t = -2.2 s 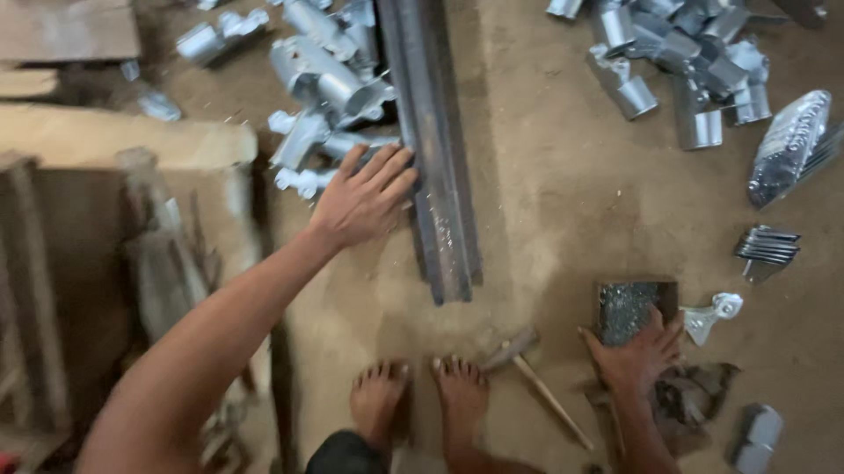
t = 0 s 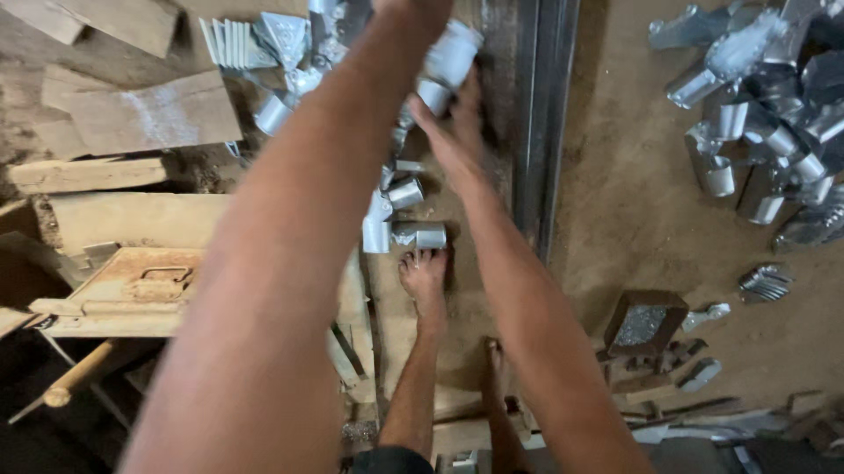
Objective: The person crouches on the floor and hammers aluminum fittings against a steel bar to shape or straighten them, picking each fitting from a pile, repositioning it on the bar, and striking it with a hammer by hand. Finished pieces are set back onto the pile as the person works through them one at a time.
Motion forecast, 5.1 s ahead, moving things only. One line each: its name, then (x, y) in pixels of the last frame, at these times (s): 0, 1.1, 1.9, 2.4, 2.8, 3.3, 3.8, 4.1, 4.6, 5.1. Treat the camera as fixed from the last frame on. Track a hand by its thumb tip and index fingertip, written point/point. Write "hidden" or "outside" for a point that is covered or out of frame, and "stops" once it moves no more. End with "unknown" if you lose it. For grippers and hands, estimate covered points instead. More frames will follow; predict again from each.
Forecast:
long dark steel rail: (542, 112) (494, 142) (496, 137) (517, 135) (536, 140) (578, 126) (576, 145) (575, 151) (552, 139) (549, 122)
bunch of aluminum fittings: (402, 118) (357, 141) (347, 135) stops
right hand: (398, 90)/(465, 41) (512, 304)/(540, 275) (646, 239)/(653, 231) (651, 243)/(665, 232) (642, 259)/(691, 233) (582, 283)/(603, 259) (606, 260)/(665, 235) (663, 245)/(679, 226) (670, 230)/(677, 225) (678, 235)/(683, 231)

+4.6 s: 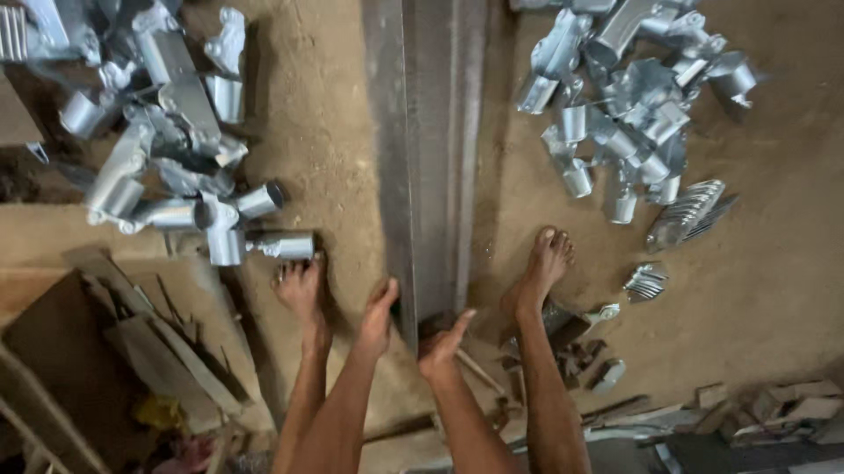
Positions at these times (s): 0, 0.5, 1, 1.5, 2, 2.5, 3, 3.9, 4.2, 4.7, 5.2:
long dark steel rail: (425, 145) (417, 128) (445, 28) outside outside outside outside hidden hidden outside outside
left hand: (393, 272)/(391, 267) (401, 298)/(375, 300) (413, 300)/(376, 286) outside/(377, 26) outside outside outside outside unknown
right hand: (545, 232)/(552, 227) (553, 237)/(558, 233) outside outside outside outside outside outside outside outside outside

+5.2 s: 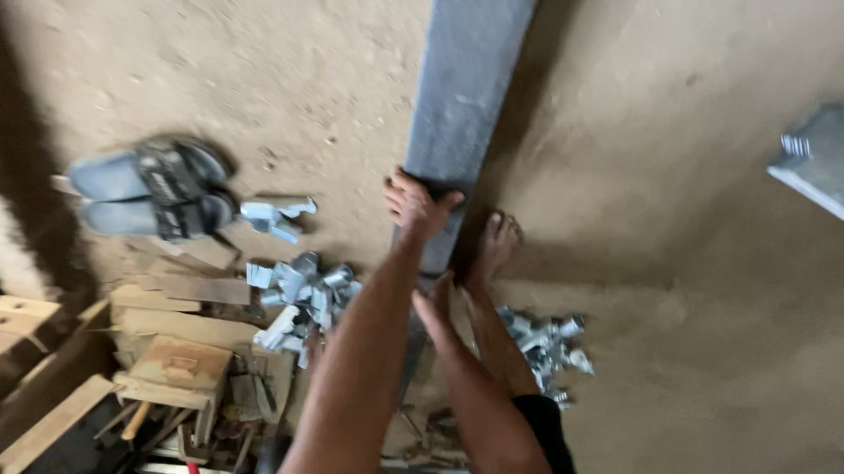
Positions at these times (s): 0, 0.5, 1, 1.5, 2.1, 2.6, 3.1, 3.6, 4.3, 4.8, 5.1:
long dark steel rail: (446, 165) (412, 292) (392, 346) (389, 389) (385, 398) (384, 390) (381, 402) stops
metal box of rivets: (453, 427) (453, 427) (453, 427) (453, 427) (453, 427) (453, 427) (453, 427) (453, 427) (466, 424) (441, 392) (434, 392)
aluminum tube fitting with lobed plate: (335, 356) (335, 356) (335, 356) (335, 356) (335, 356) (335, 356) (325, 349) (326, 347) (332, 392) (366, 392) (372, 395)
left hand: (465, 192)/(390, 161) (420, 233)/(406, 204) (424, 308)/(389, 273) (412, 330)/(391, 304) (395, 345)/(387, 329) (369, 392)/(371, 380) (350, 348)/(355, 340) (356, 355)/(355, 346) (321, 385)/(316, 383) (349, 375)/(352, 370) (361, 376)/(363, 369)
right hand: (471, 220)/(498, 206) (405, 264)/(462, 253) unknown

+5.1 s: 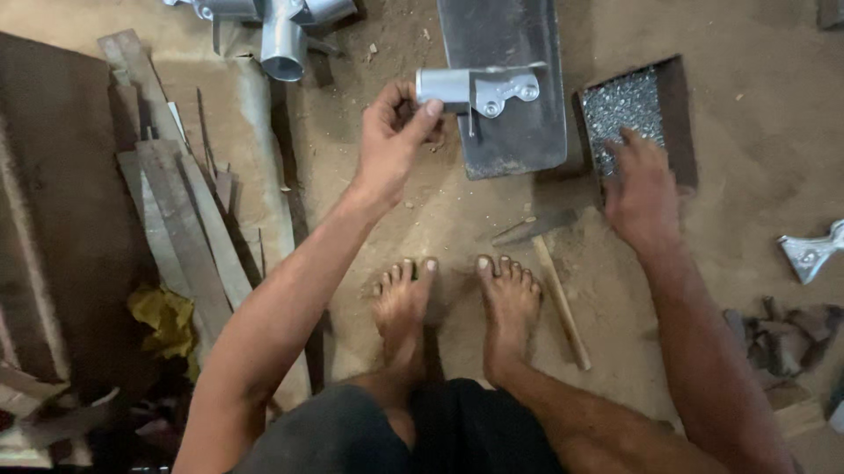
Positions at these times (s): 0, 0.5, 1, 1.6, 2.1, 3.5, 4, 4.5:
left hand: (435, 102)/(432, 95) (454, 123)/(454, 107) (463, 121)/(465, 102) (354, 55)/(347, 56) outside unknown
right hand: (609, 184)/(611, 142) (641, 184)/(642, 174) (670, 157)/(659, 154) (642, 164)/(651, 135) outside outside outside outside

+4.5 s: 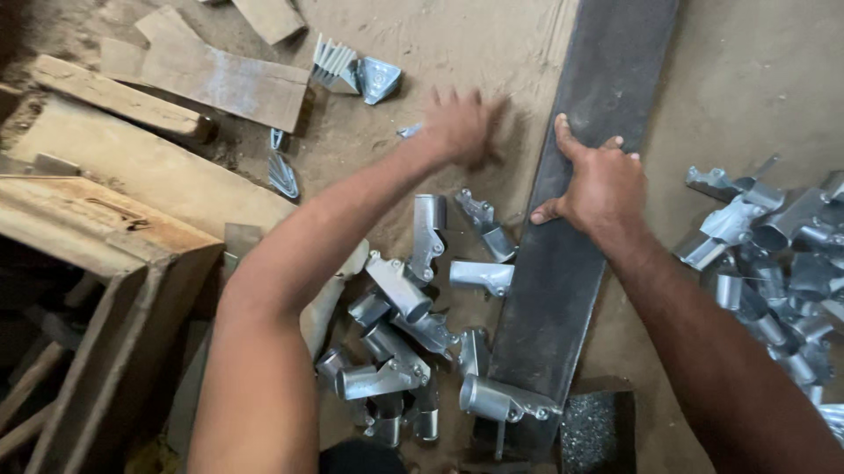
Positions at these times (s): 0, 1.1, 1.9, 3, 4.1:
pair of aluminum fittings: hidden (449, 38) (433, 301) (425, 329) (425, 329)
left hand: (484, 169)/(505, 102) (434, 100)/(443, 52) (429, 316)/(447, 281) (477, 401)/(478, 393) (479, 404)/(483, 390)
right hand: (533, 227)/(557, 117) (530, 230)/(553, 118) (602, 306)/(622, 285) (630, 452)/(620, 461) (585, 463)/(586, 462)

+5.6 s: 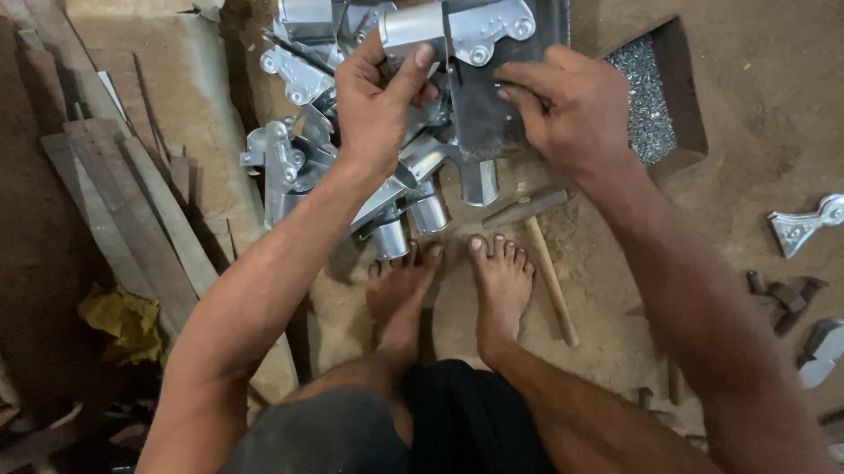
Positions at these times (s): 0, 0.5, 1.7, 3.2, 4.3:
wooden-handled hammer: (543, 253) (543, 253) (573, 165) (553, 269) (540, 262)
aluminum tube fitting with lobed plate: (454, 29) (472, 47) (494, 95) (482, 80) (469, 95)
left hand: (428, 51)/(428, 34) (442, 71)/(448, 69) (466, 122)/(472, 105) (456, 107)/(460, 91) (445, 116)/(448, 103)
right hand: (509, 95)/(508, 78) (589, 178)/(586, 172) (586, 232)/(597, 234) (550, 287)/(571, 288) (548, 294)/(565, 284)

